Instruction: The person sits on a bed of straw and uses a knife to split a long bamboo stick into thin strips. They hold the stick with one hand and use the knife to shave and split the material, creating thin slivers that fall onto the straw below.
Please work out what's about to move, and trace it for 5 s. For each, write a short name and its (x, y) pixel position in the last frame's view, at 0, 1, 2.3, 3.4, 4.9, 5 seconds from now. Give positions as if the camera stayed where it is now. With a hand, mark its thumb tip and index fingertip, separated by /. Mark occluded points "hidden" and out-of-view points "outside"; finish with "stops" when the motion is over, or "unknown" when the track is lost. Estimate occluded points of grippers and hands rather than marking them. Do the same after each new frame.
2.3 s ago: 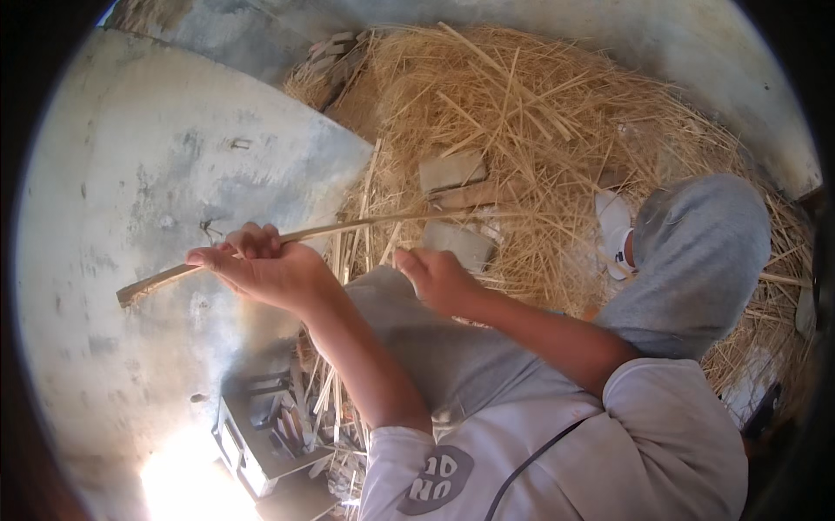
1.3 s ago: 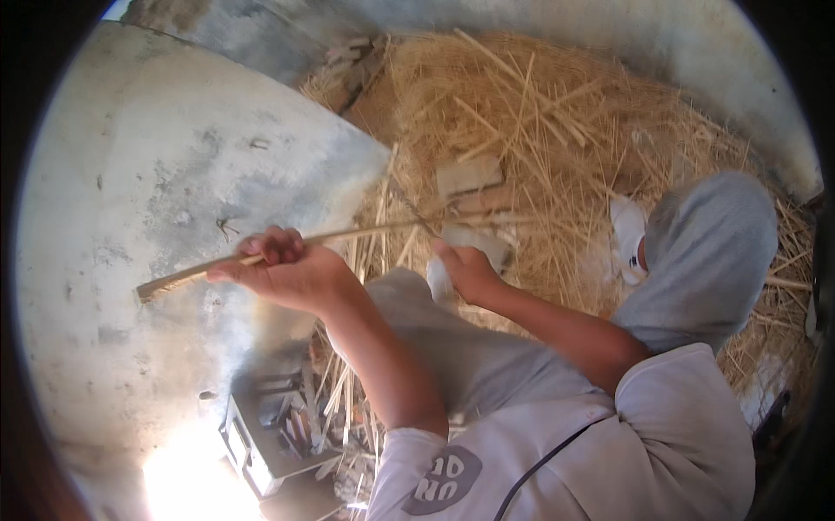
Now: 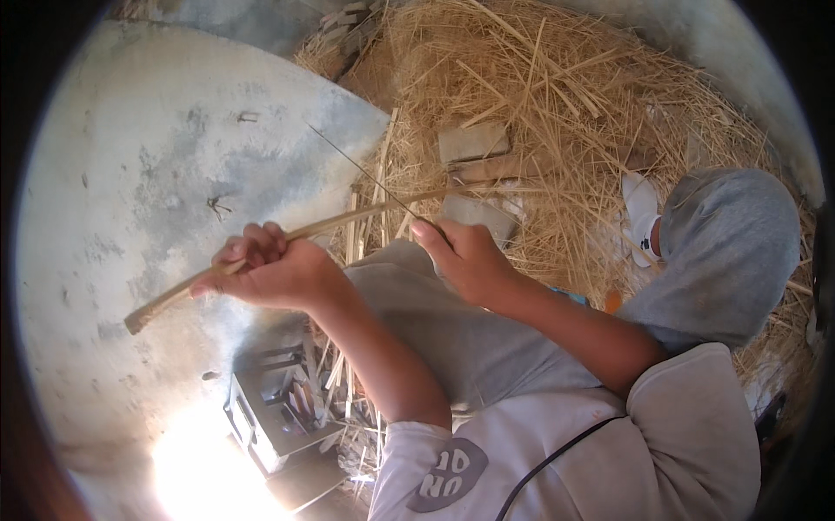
long bamboo strip: (311, 231) (321, 222) (340, 209) (312, 227) (381, 201) (401, 186)
large dark knife: (389, 194) (488, 215) (551, 219) (513, 215) hidden hidden
blue utility knife: (569, 297) (569, 297) (569, 297) (569, 297) (439, 227) (448, 214)
left hand: (188, 303)/(241, 261) (187, 290)/(245, 254) (177, 280)/(238, 235) (189, 301)/(238, 260) (272, 399)/(289, 390) (276, 377)/(289, 369)
right hand: (422, 230)/(439, 254) (488, 221)/(493, 239) (555, 221)/(566, 237) (510, 220)/(522, 229) (398, 152)/(394, 179) (396, 122)/(398, 145)

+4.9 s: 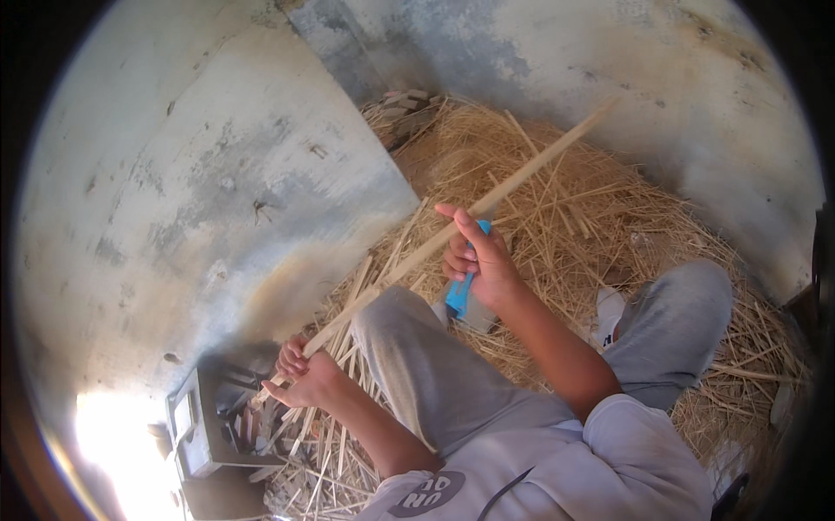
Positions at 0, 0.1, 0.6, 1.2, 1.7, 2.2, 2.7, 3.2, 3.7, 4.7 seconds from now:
long bamboo strip: (433, 244) (453, 235) (499, 192) (476, 184) (479, 210) (489, 236) (500, 232) (500, 220) (494, 227) (569, 238)
blue utility knife: (466, 271) (482, 258) (547, 181) (575, 164) (565, 145) (524, 228) (535, 237) (541, 217) (537, 224) (634, 110)
left hand: (262, 379)/(285, 375) (278, 360)/(296, 355) (425, 397)/(420, 343) (482, 198)/(491, 215) (485, 245)/(492, 255) (488, 266)/(500, 263) (491, 263)/(504, 285) (493, 252)/(503, 273) (490, 257)/(502, 275) (535, 299)/(535, 323)
right hand: (461, 213)/(448, 231) (473, 193)/(463, 208) (480, 117)/(499, 142) (556, 152)/(576, 164) (545, 144)/(570, 157) (516, 240)/(532, 234) (523, 247)/(543, 238) (523, 232)/(544, 216) (528, 229)/(542, 229) (631, 122)/(636, 125)

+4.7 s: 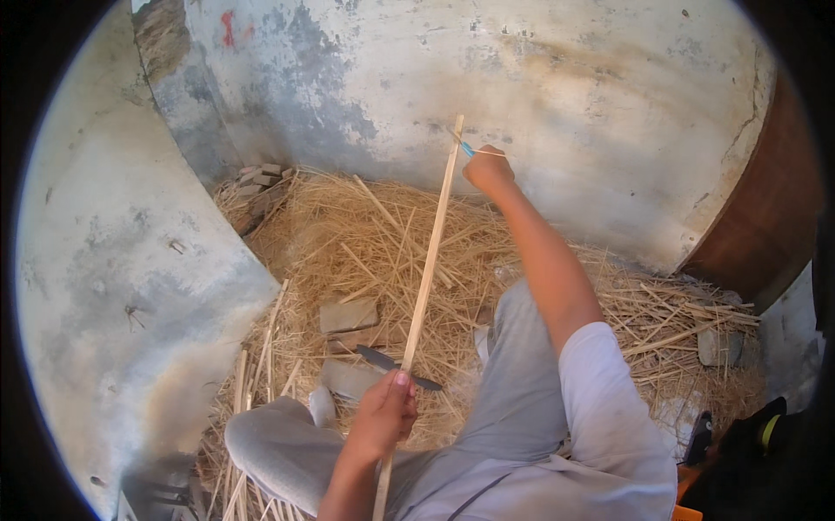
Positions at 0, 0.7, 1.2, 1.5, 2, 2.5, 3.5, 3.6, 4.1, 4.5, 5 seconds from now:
long bamboo strip: (421, 306) (371, 330) (416, 334) (394, 339) (377, 348) (432, 343) (355, 311) (356, 312) (352, 313) (413, 312) (364, 326)
blue utility knife: (475, 156) (421, 297) (474, 188) (434, 251) (419, 289) (486, 199) (412, 265) (402, 295) (385, 292) (461, 154) (392, 298)
left hand: (404, 373)/(411, 395) (376, 356)/(374, 369) (414, 386)/(407, 395) (401, 378)/(394, 387) (387, 381)/(382, 384) (425, 402)/(418, 405) (356, 361)/(373, 372) (359, 361)/(372, 372) (359, 363)/(369, 375) (406, 385)/(411, 393) (370, 370)/(378, 384)
right hand: (473, 168)/(479, 170) (419, 302)/(425, 300) (472, 194)/(478, 198) (438, 259)/(442, 258) (421, 295)/(428, 295) (482, 210)/(488, 216) (398, 274)/(411, 282) (388, 290)/(403, 292) (374, 282)/(383, 289) (455, 170)/(459, 176) (397, 301)/(404, 299)

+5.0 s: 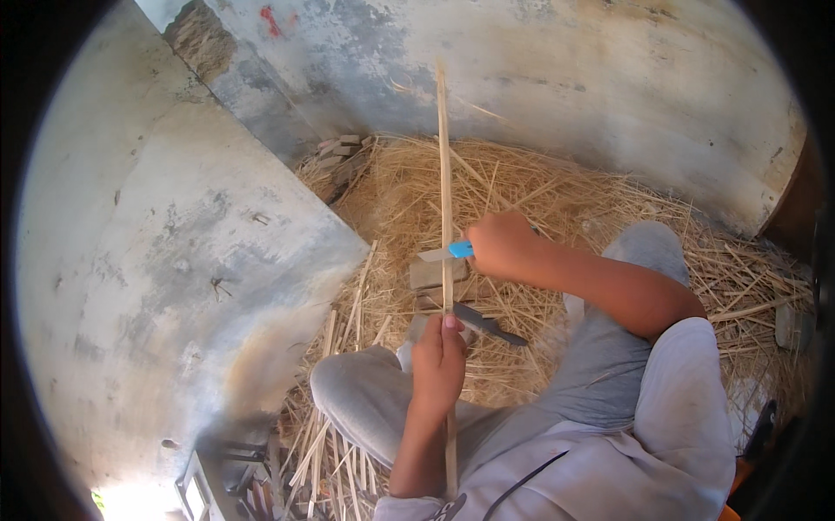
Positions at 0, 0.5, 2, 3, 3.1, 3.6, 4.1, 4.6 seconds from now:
long bamboo strip: (447, 274) (447, 268) (491, 298) (494, 274) (520, 271) (462, 295) (490, 288) (479, 291)
blue utility knife: (476, 246) (480, 201) (525, 134) (524, 133) (553, 110) (493, 237) (534, 150) (507, 182)
left hand: (453, 317)/(461, 332) (453, 317)/(459, 332) (483, 346)/(489, 361) (479, 346)/(487, 367) (495, 351)/(501, 373) (462, 344)/(467, 361) (482, 351)/(483, 368) (469, 346)/(477, 365)
right hand: (481, 249)/(488, 247) (485, 212)/(489, 211) (523, 150)/(528, 154) (526, 148)/(532, 150) (549, 127)/(554, 131) (502, 243)/(506, 238) (536, 162)/(540, 162) (503, 205)/(509, 206)

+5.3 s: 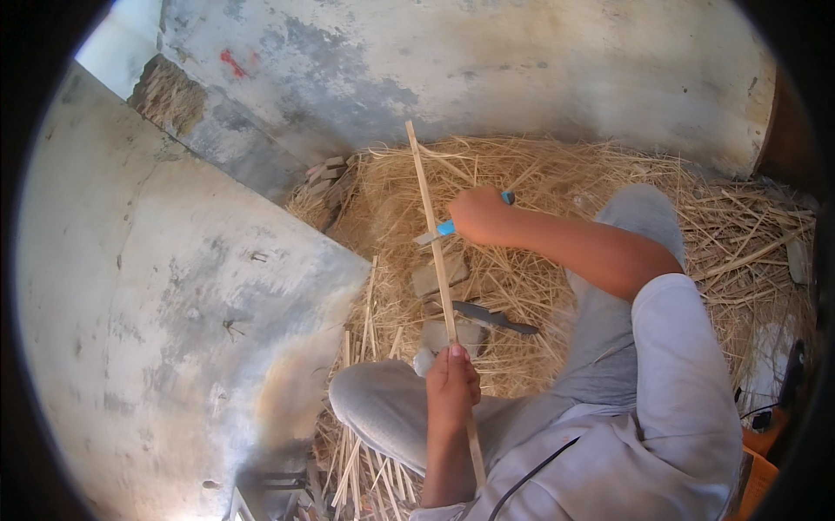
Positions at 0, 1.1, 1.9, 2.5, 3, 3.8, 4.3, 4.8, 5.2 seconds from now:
long bamboo strip: (445, 293) (462, 299) (469, 294) (516, 300) (477, 288) (488, 291) (475, 281) (506, 295) (483, 289)
blue utility knife: (465, 219) (481, 211) (491, 218) (534, 134) (491, 197) (512, 158) (500, 168) (524, 125) (500, 161)
left hand: (455, 345)/(467, 362) (471, 356)/(483, 371) (474, 361)/(485, 374) (504, 388)/(509, 403) (482, 379)/(489, 393) (495, 394)/(499, 408) (484, 392)/(492, 402) (500, 400)/(504, 412) (488, 397)/(498, 407)
right hand: (475, 230)/(479, 225) (489, 221)/(494, 215) (500, 229)/(503, 225) (535, 150)/(539, 151) (496, 205)/(503, 203) (523, 168)/(528, 166) (506, 177)/(511, 177) (523, 140)/(530, 139) (510, 168)/(516, 168)

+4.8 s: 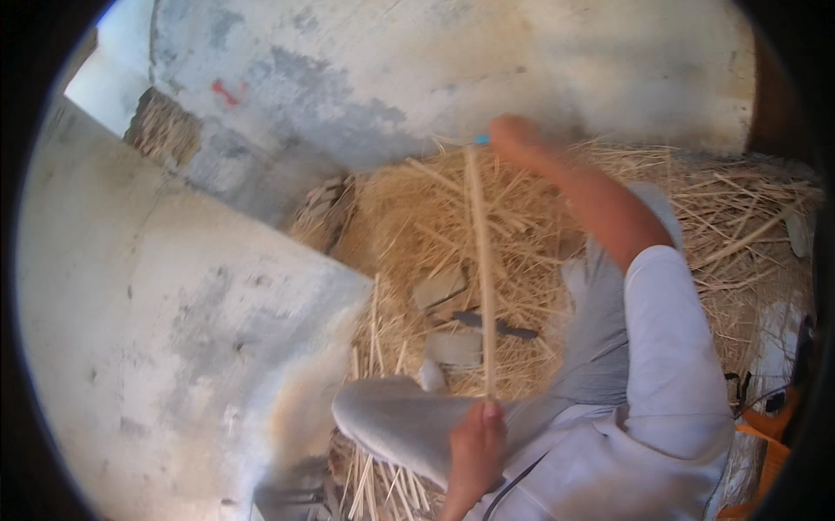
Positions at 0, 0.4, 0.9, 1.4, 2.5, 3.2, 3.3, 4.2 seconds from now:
long bamboo strip: (488, 306) (465, 303) (473, 302) (474, 306) (445, 318) (414, 300) (413, 302) (447, 278)
blue utility knife: (497, 138) (476, 177) (482, 139) (483, 142) (477, 211) (448, 285) (446, 285) (459, 183)
left hand: (489, 407)/(496, 418) (478, 404)/(490, 414) (483, 415)/(492, 427) (487, 423)/(492, 434) (459, 358)/(456, 369) (426, 364)/(441, 378) (423, 365)/(438, 379) (455, 367)/(474, 384)
right hand: (497, 153)/(504, 151) (485, 183)/(491, 182) (489, 154)/(495, 153) (492, 149)/(496, 151) (487, 214)/(489, 210) (452, 288)/(459, 284) (454, 288)/(459, 284) (450, 191)/(466, 191)

